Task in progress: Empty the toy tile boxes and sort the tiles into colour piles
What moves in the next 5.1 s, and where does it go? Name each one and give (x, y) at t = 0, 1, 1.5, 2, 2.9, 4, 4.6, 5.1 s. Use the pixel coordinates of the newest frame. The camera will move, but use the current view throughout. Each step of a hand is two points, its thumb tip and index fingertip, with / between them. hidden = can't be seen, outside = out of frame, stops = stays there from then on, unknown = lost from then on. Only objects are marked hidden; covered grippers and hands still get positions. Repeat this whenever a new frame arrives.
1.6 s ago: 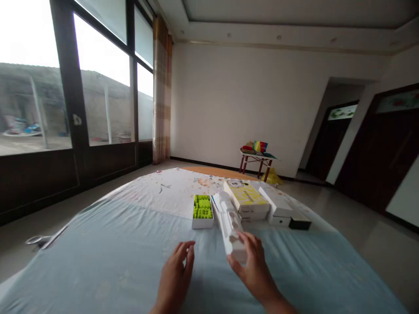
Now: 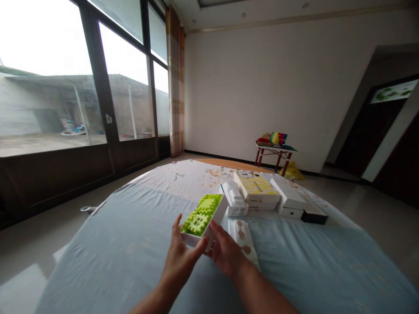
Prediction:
white moulded plastic insert: (243, 241) (243, 241) (243, 241) (243, 241) (243, 241) (242, 244) (166, 210) (136, 201)
small white box for green tiles: (204, 224) (206, 226) (208, 220) (230, 209) (214, 220) (157, 205) (139, 210) (142, 206)
green toy tiles: (202, 215) (183, 241) (184, 262) (197, 274) stops
left hand: (202, 237)/(180, 217) (152, 218)/(161, 215) (160, 219)/(167, 217) (191, 275)/(199, 241) (224, 250)/(209, 214) (160, 214)/(143, 198) (150, 220)/(121, 206) (147, 217)/(127, 203)
right hand: (212, 223)/(204, 220) (210, 226)/(206, 222) (219, 230)/(218, 212) (238, 220)/(234, 209) (225, 239)/(217, 221) (246, 254)/(245, 232) (163, 213)/(173, 199) (163, 198)/(168, 187)

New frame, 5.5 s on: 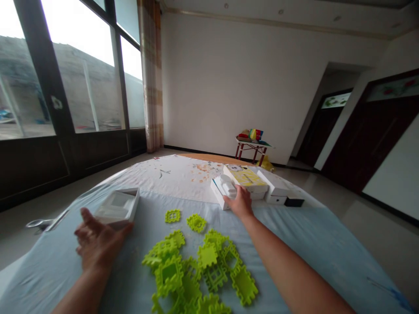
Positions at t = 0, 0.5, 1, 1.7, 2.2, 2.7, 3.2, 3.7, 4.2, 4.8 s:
white moulded plastic insert: (116, 205) (116, 205) (116, 205) (116, 205) (119, 189) (113, 190) stops
small white box for green tiles: (118, 212) (123, 213) (123, 213) (123, 213) (121, 198) (112, 201) stops
white insert with round recess: (225, 185) (225, 189) (225, 188) (235, 206) (235, 206) (223, 213) (193, 196) (123, 196) (130, 198) (130, 195)
small white box for blue tiles: (223, 196) (225, 200) (223, 197) (233, 215) (233, 215) (223, 227) (220, 221) (186, 224) (197, 210) (210, 201)
blue toy tiles: hidden hidden hidden hidden hidden hidden (219, 218) (180, 245) (183, 242) (174, 266)
left hand: (132, 215)/(82, 212) (135, 215)/(93, 206) (177, 239)/(171, 228) (172, 232)/(168, 223) (139, 213)/(127, 216) (210, 217)/(211, 192) (178, 215)/(170, 193) (124, 213)/(113, 214) (129, 214)/(121, 213) (132, 210)/(117, 210)
right hand: (226, 196)/(235, 185) (234, 202)/(245, 190) (218, 202)/(234, 190) (241, 227)/(252, 205) (242, 227)/(253, 204) (242, 243)/(247, 203) (230, 237)/(239, 196) (212, 244)/(198, 221) (224, 232)/(213, 216) (228, 222)/(233, 190)

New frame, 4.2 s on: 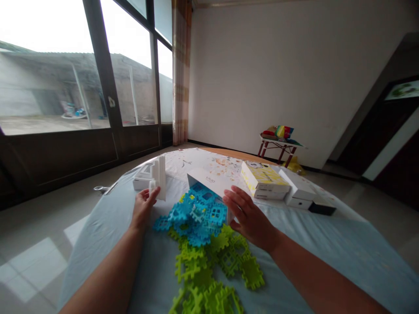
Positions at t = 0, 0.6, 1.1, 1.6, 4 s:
white insert with round recess: (158, 178) (158, 176) (197, 175) (203, 190) (172, 173)
small white box for blue tiles: (209, 194) (222, 188) (208, 196) (206, 192) (169, 180)
blue toy tiles: (195, 216) (186, 233) stops
yellow cartoon shoebox lid: (264, 176) (264, 176) (264, 176) (264, 176) (254, 167)
left hand: (157, 190)/(151, 189) (159, 187)/(148, 186) (185, 185)/(180, 164) (190, 191)/(197, 170) unknown
right hand: (233, 218)/(223, 201) (239, 212)/(246, 182) (213, 208)/(228, 178) (213, 212)/(227, 179) (261, 191)/(264, 176)

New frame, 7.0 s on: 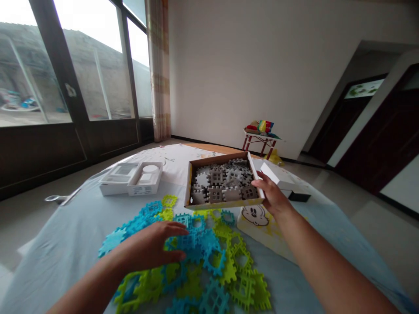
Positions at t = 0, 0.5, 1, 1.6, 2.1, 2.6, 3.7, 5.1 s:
blue toy tiles: (180, 240) (131, 236) stops
yellow cartoon shoebox lid: (268, 230) (268, 230) (268, 230) (268, 230) (268, 230) (268, 230) (268, 230) (286, 223)
cardboard shoebox base: (223, 181) (231, 189) (223, 192) (238, 185) (229, 180) (241, 175) (133, 149) hidden
grey toy tiles: (223, 182) (230, 192) (210, 208) (202, 236) (199, 243) stops
left hand: (182, 257)/(191, 235) (189, 245)/(190, 206) (157, 204)/(159, 201) (161, 207)/(163, 205) (162, 207)/(163, 206) (161, 207)/(162, 204) (120, 157)/(120, 163) unknown
right hand: (253, 183)/(253, 172) (261, 198)/(272, 176) (245, 216)/(264, 183) (251, 218)/(272, 187) (254, 222)/(279, 192) (267, 190)/(280, 175) (278, 201)/(277, 196) (292, 244)/(285, 218)

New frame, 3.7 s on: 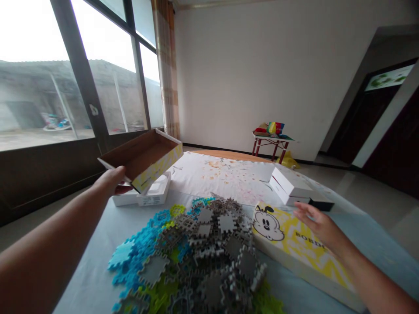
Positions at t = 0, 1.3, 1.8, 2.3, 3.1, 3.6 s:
yellow cartoon shoebox lid: (301, 247) (303, 243) (301, 242) (314, 247) (210, 183) (174, 161)
cardboard shoebox base: (142, 160) hidden hidden (187, 179) stops
right hand: (294, 211)/(293, 205) (315, 262)/(304, 230) (318, 237)/(318, 225) (337, 227)/(332, 237) unknown

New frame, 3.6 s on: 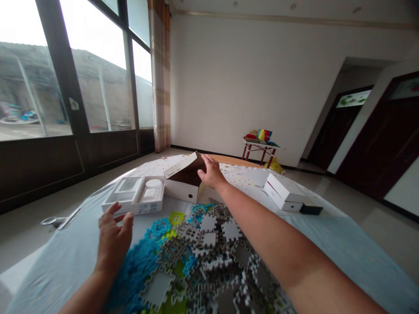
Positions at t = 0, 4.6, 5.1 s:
yellow cartoon shoebox lid: (182, 166) (195, 162) (195, 162)
small white box for red tiles: (288, 204) (285, 195) (258, 203)
red toy tiles: hidden (288, 190) (264, 198)
right hand: (200, 171)/(202, 156) (284, 199)/(305, 195) (282, 223)/(293, 187)

